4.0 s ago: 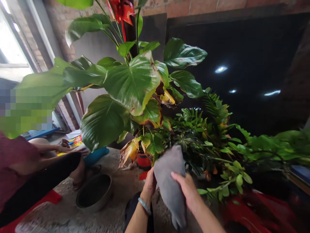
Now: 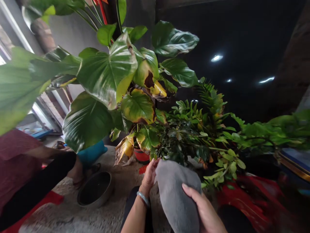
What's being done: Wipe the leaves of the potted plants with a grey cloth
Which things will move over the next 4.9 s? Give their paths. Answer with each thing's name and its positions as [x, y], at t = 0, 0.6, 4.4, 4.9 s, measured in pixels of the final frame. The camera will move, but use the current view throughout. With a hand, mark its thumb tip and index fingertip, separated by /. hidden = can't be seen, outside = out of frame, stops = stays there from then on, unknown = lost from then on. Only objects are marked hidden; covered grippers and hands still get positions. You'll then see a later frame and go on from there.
grey cloth: [179, 193] [175, 167] [172, 151] [175, 158]
left hand: [155, 159]/[161, 160] [152, 157]/[161, 160] [165, 167]/[164, 163] [165, 169]/[164, 162]
right hand: [185, 182]/[182, 182] [174, 167]/[177, 164] [170, 157]/[172, 157] [177, 154]/[179, 154]

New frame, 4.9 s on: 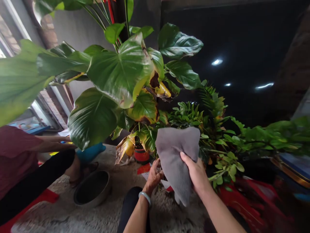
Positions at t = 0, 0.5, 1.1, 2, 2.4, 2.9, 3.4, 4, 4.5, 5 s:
grey cloth: [177, 159] [196, 164] [221, 148] [210, 191] [198, 179] [180, 178] [169, 165] [168, 180] [164, 176] [174, 166]
right hand: [180, 154]/[180, 155] [198, 159]/[201, 158] [222, 148]/[223, 147] [215, 176]/[210, 172] [200, 165]/[199, 166] [184, 169]/[182, 169] [171, 162]/[171, 162] [166, 168]/[167, 169] [165, 169]/[166, 169] [177, 166]/[177, 167]

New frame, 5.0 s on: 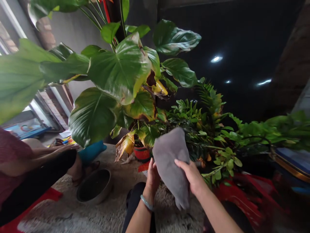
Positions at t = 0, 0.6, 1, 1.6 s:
grey cloth: [172, 162] [199, 184] [217, 143] [195, 185]
left hand: [154, 155]/[163, 158] [164, 161]/[172, 163] [168, 164]/[175, 163] [179, 184]/[182, 174]
right hand: [175, 162]/[176, 163] [200, 169]/[198, 170] [214, 147]/[215, 145] [197, 190]/[195, 183]

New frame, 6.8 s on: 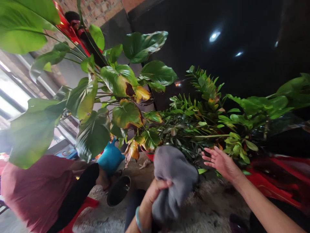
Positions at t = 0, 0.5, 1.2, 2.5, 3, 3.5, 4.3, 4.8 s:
grey cloth: [174, 179] [164, 186] [152, 162] [161, 157] [165, 145] [176, 151] [193, 162] [192, 148]
left hand: [172, 183]/[170, 176] [163, 178]/[166, 175] [151, 162]/[153, 162] [162, 156]/[162, 160] [165, 147]/[169, 150] unknown

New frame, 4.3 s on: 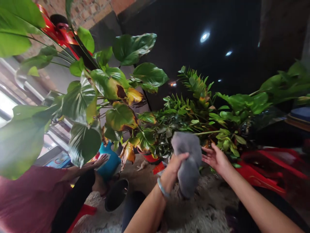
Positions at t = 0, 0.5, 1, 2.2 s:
grey cloth: [187, 159] [185, 146] [180, 143] [160, 164]
left hand: [191, 156]/[189, 153] [187, 143]/[188, 142] [181, 146]/[179, 140] [163, 165]/[164, 164]

